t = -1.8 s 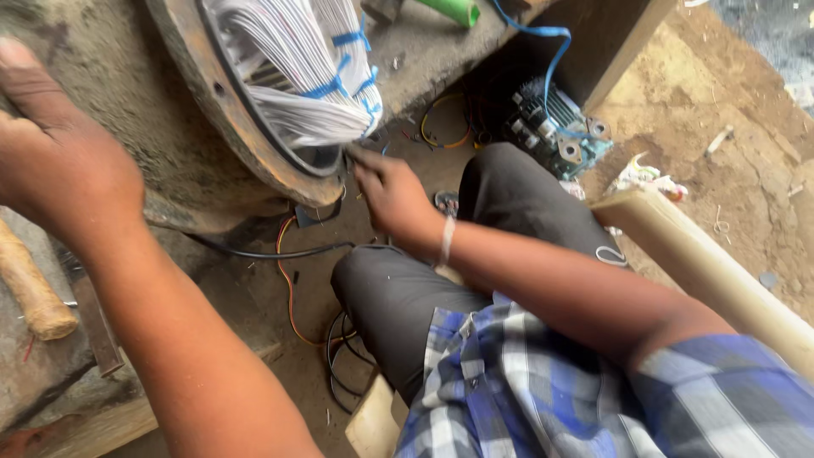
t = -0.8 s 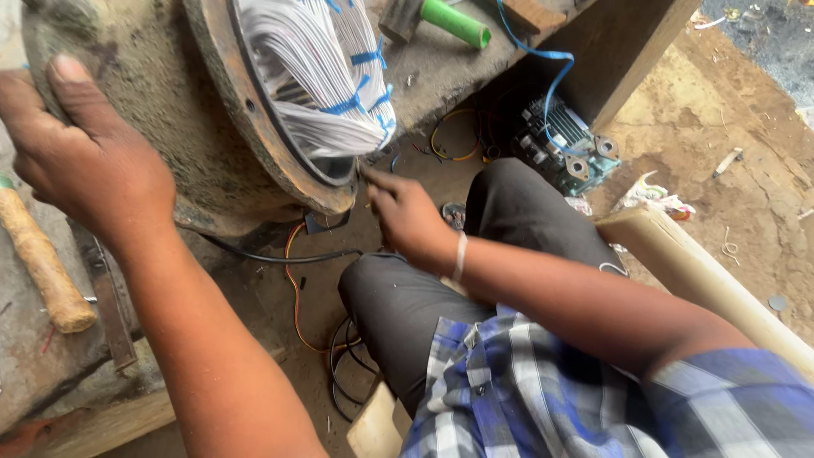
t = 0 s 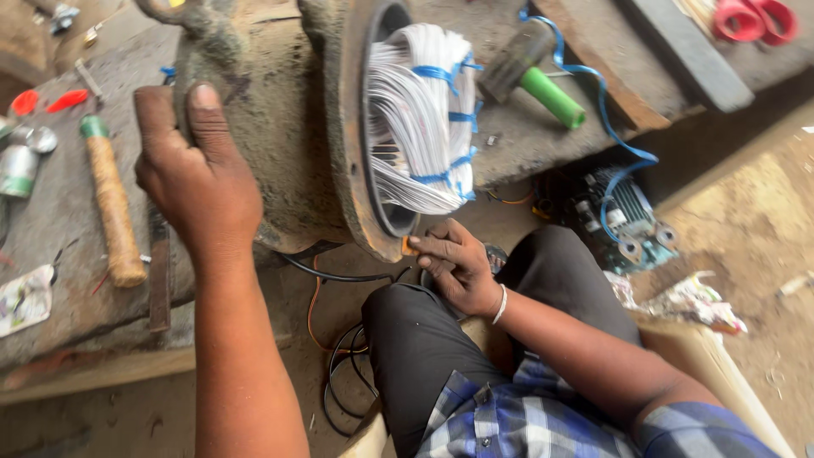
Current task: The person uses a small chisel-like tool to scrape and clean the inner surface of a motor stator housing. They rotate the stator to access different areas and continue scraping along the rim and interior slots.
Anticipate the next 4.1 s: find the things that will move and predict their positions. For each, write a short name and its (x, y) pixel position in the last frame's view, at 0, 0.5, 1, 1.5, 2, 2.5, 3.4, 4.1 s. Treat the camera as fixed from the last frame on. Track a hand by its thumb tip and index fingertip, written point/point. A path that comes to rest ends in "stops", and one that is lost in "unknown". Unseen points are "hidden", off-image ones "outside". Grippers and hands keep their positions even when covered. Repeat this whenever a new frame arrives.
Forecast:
metal motor stator housing with white windings: (318, 127) (306, 121) (323, 118) (328, 122) (330, 123) (337, 125) (347, 124) (347, 134)
small flat scraper with orange tip: (413, 248) (404, 249) (414, 242) (414, 236) (429, 232) (445, 221) (465, 220) (456, 241)
left hand: (195, 95)/(196, 121) (183, 91)/(182, 108) (205, 76)/(199, 93) (214, 74)/(214, 87) (225, 67)/(221, 80) (246, 59)/(222, 52) (249, 54)/(229, 49) (242, 71)/(230, 83)
right hand: (426, 263)/(419, 243) (414, 255)/(403, 239) (423, 258)/(414, 241) (427, 251)/(416, 237) (434, 245)/(424, 229) (451, 234)/(439, 213) (469, 222)/(460, 202) (462, 254)/(453, 237)

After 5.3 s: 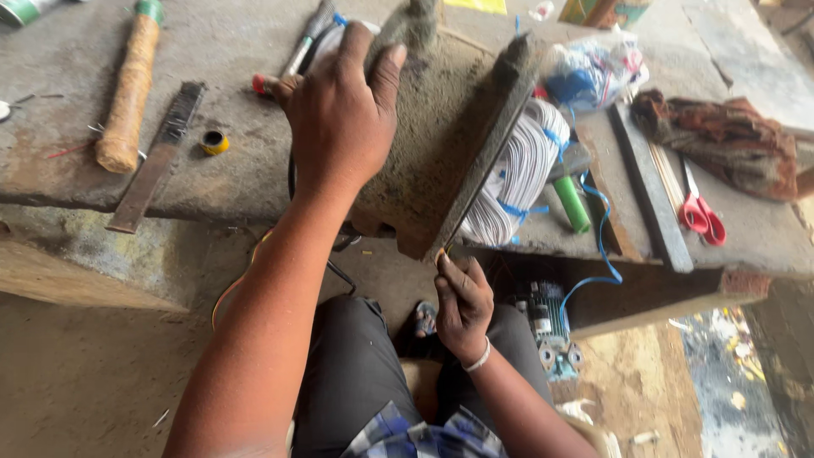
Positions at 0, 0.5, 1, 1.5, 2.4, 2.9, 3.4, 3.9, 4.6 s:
small flat scraper with orange tip: (443, 261) (441, 261) (441, 255) (439, 253) (472, 191) (524, 194) (537, 108) (506, 186) (456, 240)
left hand: (398, 48)/(370, 45) (398, 49)/(370, 52) (396, 50)/(369, 56) (394, 52)/(371, 63) (392, 52)/(367, 48) (391, 53)/(368, 49) stops
right hand: (438, 278)/(439, 258) (438, 275)/(439, 255) (436, 283)/(440, 257) (437, 279)/(440, 251) (465, 236)/(472, 199) (536, 212)/(522, 196) (547, 133)/(544, 96) (520, 228)/(505, 181) (461, 275)/(463, 232)

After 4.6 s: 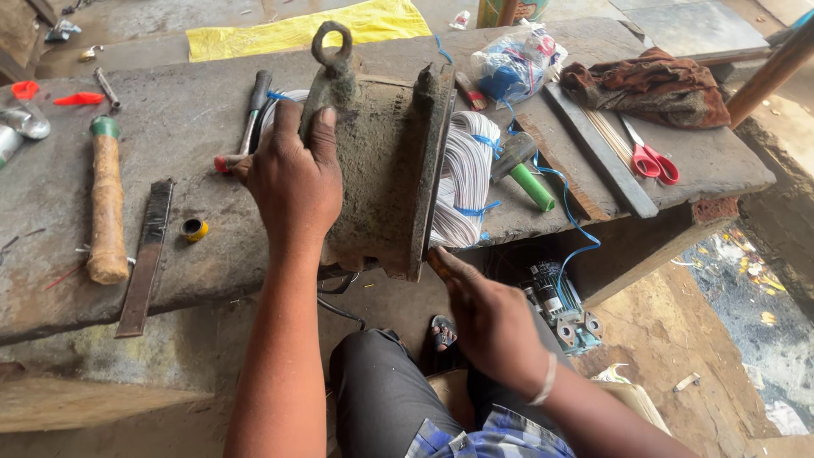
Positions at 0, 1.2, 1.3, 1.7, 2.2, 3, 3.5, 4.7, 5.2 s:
small flat scraper with orange tip: (435, 256) (504, 107) (497, 100) (477, 99) (475, 161) (433, 277) (442, 328) (434, 285) (422, 306)
right hand: (450, 286)/(439, 247) (489, 125)/(490, 112) (480, 119)/(483, 107) (459, 115)/(464, 114) (466, 166)/(463, 152) (448, 265)/(433, 241) (445, 335)/(435, 313) (433, 263)/(428, 262) (425, 285)/(420, 287)

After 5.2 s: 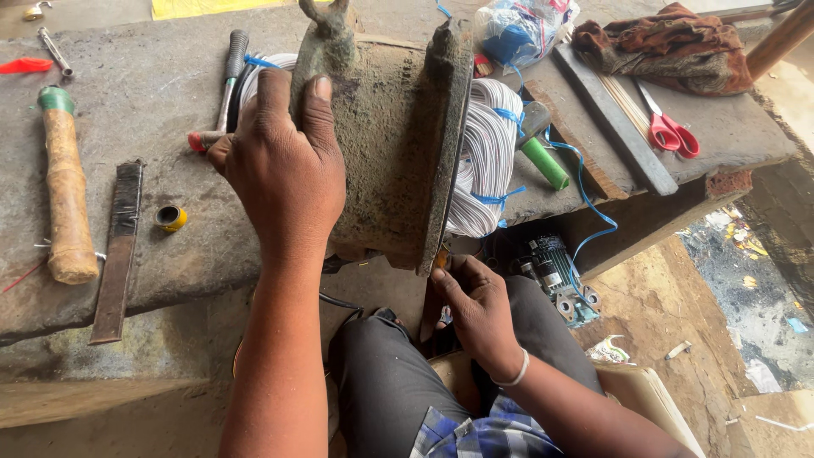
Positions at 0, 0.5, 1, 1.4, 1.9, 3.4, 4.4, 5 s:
metal motor stator housing with white windings: (379, 148) (377, 148) (375, 144) (368, 143) (365, 143) (362, 141) stops
small flat scraper with orange tip: (434, 295) (450, 278) (431, 275) (426, 280) (433, 282) (424, 272) (427, 253) (426, 253)
left hand: (319, 81)/(299, 95) (317, 79)/(300, 83) (309, 87)/(296, 86) (310, 83)/(292, 81) (303, 85)/(280, 78) (299, 82)/(285, 91) (293, 84)/(287, 93) (293, 82)/(282, 99)
right hand: (437, 273)/(430, 274) (451, 264)/(445, 265) (433, 263)/(426, 265) (426, 272)/(419, 276) (436, 277)/(433, 264) (427, 273)/(424, 268) (430, 258)/(426, 257) (429, 247)/(424, 249)

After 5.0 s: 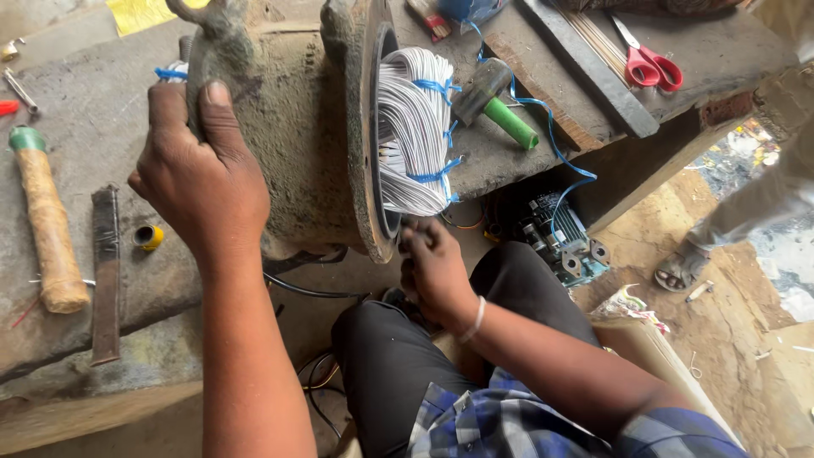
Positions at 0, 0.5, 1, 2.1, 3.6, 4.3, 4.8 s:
metal motor stator housing with white windings: (299, 135) (295, 136) (298, 133) (299, 138) (299, 139) (296, 130) (280, 134)
small flat scraper with orange tip: (404, 237) (402, 248) (398, 248) (415, 255) (565, 6) (486, 154) (432, 115)
left hand: (208, 92)/(206, 111) (207, 90)/(207, 105) (210, 90)/(202, 96) (198, 98)/(197, 111) (206, 88)/(188, 84) (130, 29)/(152, 68) outside/(75, 6)
right hand: (406, 230)/(403, 232) (403, 247)/(402, 244) (398, 252)/(398, 244) (412, 261)/(407, 242) (544, 19)/(519, 11) (473, 164)/(452, 151) (421, 122)/(403, 117)

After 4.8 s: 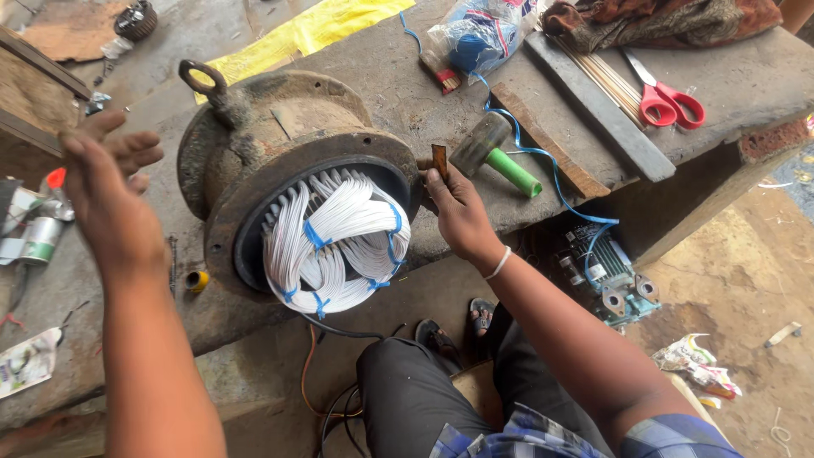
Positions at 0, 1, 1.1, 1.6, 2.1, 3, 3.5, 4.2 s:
metal motor stator housing with white windings: (305, 188) (301, 211) (300, 209) (298, 211) (289, 212) (283, 213) (275, 216) (262, 223)
small flat scraper with orange tip: (440, 165) (479, 304) (482, 309) (430, 302) (407, 301) (391, 296) (383, 298) (368, 302)
left hand: (77, 134)/(132, 120) (161, 194)/(205, 207) (129, 182)/(186, 194) (173, 131)/(196, 147) (160, 142)/(177, 161) (157, 160)/(176, 166) (158, 164)/(173, 177) (155, 180)/(165, 193)
right hand: (428, 173)/(414, 168) (471, 312)/(462, 305) (475, 316)/(472, 315) (433, 310)/(439, 318) (407, 305)/(413, 306) (389, 304)/(406, 310) (382, 308)/(395, 311) (365, 313)/(381, 318)

